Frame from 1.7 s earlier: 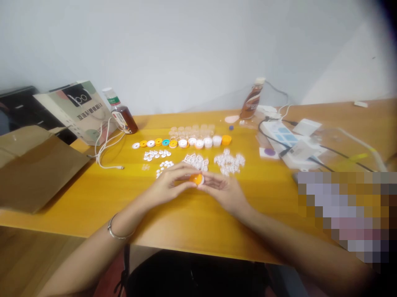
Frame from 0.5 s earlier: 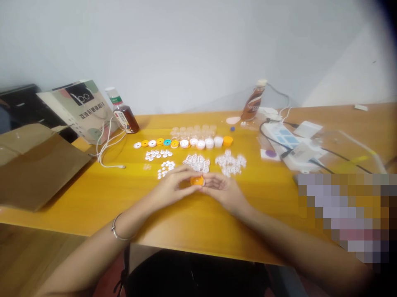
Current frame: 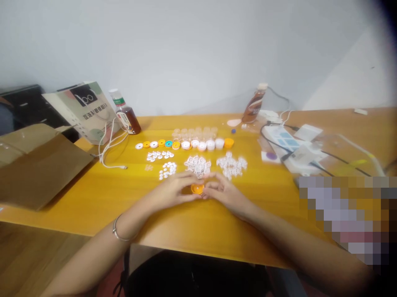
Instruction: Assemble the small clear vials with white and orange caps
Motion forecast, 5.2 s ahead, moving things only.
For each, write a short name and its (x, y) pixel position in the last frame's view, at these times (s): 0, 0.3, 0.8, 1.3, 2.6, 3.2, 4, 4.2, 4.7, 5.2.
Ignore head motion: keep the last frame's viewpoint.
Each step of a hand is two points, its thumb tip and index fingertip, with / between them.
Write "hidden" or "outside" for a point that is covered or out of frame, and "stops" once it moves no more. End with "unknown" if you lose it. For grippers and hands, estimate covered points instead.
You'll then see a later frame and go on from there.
small white plastic insert: hidden hidden (225, 173) (220, 171) (202, 168) (202, 164) (199, 174) (196, 176) (197, 174) (198, 172)
left hand: (200, 197)/(206, 186) (198, 198)/(204, 191) (204, 197)/(205, 185) (191, 170)/(194, 167) (196, 168)/(197, 168) (188, 181)/(189, 181) (190, 177)/(189, 178) (189, 174)/(187, 173) (192, 169)/(190, 171) (194, 170)/(193, 165)
right hand: (203, 190)/(204, 180) (216, 170)/(219, 174) (225, 176)/(231, 176) (222, 174)/(227, 178) (200, 168)/(204, 169) (201, 164)/(204, 166) (200, 176)/(201, 178) (197, 179)/(196, 180) (199, 175)/(196, 174) (198, 175)/(196, 176)

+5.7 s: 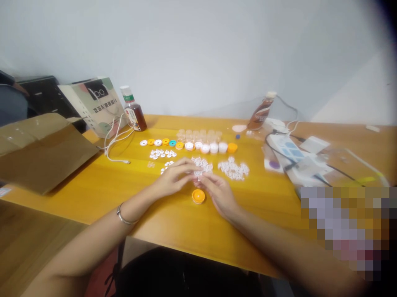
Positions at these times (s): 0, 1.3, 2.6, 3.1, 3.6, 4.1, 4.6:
left hand: (195, 176)/(203, 170) (195, 175)/(198, 170) (191, 182)/(191, 183) (186, 174)/(186, 173) (193, 171)/(191, 173) (194, 172)/(193, 168) (196, 177)/(199, 170)
right hand: (200, 177)/(197, 178) (199, 178)/(196, 181) (199, 179)/(202, 177) (199, 177)/(205, 170) (199, 177)/(200, 173) stops

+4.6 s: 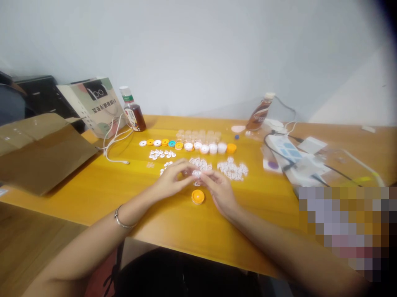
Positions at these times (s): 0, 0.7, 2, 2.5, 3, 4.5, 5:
orange and white cap: (198, 196) (198, 197) (199, 192) (199, 192) (200, 192) (203, 178) (202, 180)
small white plastic insert: (197, 174) (193, 170) (198, 186) (199, 187) (198, 187) (201, 172) (200, 172)
small clear vial: (181, 137) (181, 137) (181, 137) (181, 137) (181, 137) (179, 133) (195, 158)
left hand: (196, 177)/(199, 170) (190, 170)/(191, 165) (199, 191)/(202, 189) (199, 190)/(200, 191) (199, 190)/(200, 190) (179, 128)/(176, 130) (194, 163)/(198, 156)
right hand: (201, 175)/(201, 175) (190, 199)/(197, 183) (193, 193)/(196, 184) (192, 193)/(195, 181) (192, 193)/(196, 182) (203, 179)/(202, 176) (199, 184)/(202, 174)

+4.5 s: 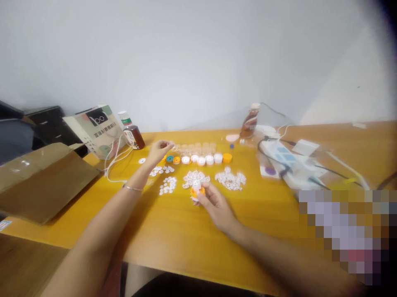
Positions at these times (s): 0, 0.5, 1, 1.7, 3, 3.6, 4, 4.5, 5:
small clear vial: (174, 148) (186, 175) (194, 183) (196, 181) (193, 183) (194, 187) (194, 184) (194, 183) (196, 181)
left hand: (174, 144)/(172, 145) (188, 178)/(191, 171) (196, 184)/(197, 176) (195, 181)/(197, 172) (197, 190)/(193, 182) (193, 185)/(200, 177) (194, 182)/(198, 175) (196, 184)/(189, 181) (195, 183)/(198, 172)
right hand: (198, 193)/(199, 190) (197, 199)/(198, 188) (197, 194)/(196, 187) (197, 191)/(196, 184) (195, 195)/(194, 180) (199, 195)/(196, 201) (199, 191)/(191, 193) (196, 192)/(195, 181) (198, 189)/(194, 183)

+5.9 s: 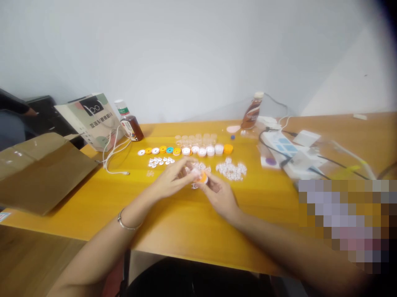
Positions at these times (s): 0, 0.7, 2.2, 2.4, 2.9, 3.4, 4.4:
left hand: (197, 174)/(197, 168) (194, 177)/(198, 174) (192, 169)/(193, 172) (190, 175)/(197, 166) (194, 175)/(190, 177) (192, 172)/(197, 168) (196, 176)/(194, 169)

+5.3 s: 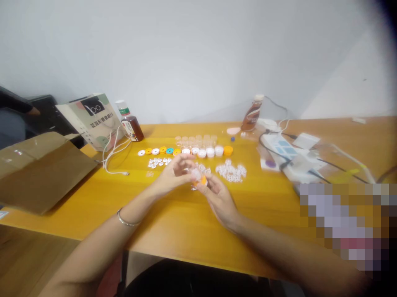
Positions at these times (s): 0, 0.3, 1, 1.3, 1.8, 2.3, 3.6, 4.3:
orange and white cap: (202, 181) (203, 182) (204, 183) (202, 182) (201, 182) (203, 178) (202, 172) (206, 175)
small clear vial: (196, 174) (199, 173) (198, 175) (197, 175) (197, 172) (197, 170) (196, 165) (200, 168)
left hand: (193, 174)/(195, 158) (196, 177)/(198, 161) (199, 178)/(198, 167) (197, 177)/(199, 168) (200, 183)/(203, 182) (199, 179)/(201, 172) (200, 173)/(202, 168) (202, 176)/(204, 170)
right hand: (199, 184)/(198, 176) (201, 184)/(206, 177) (198, 186)/(209, 182) (200, 185)/(208, 181) (208, 179)/(206, 175) (207, 173)/(199, 175) (206, 173)/(199, 177) (210, 167)/(198, 181)

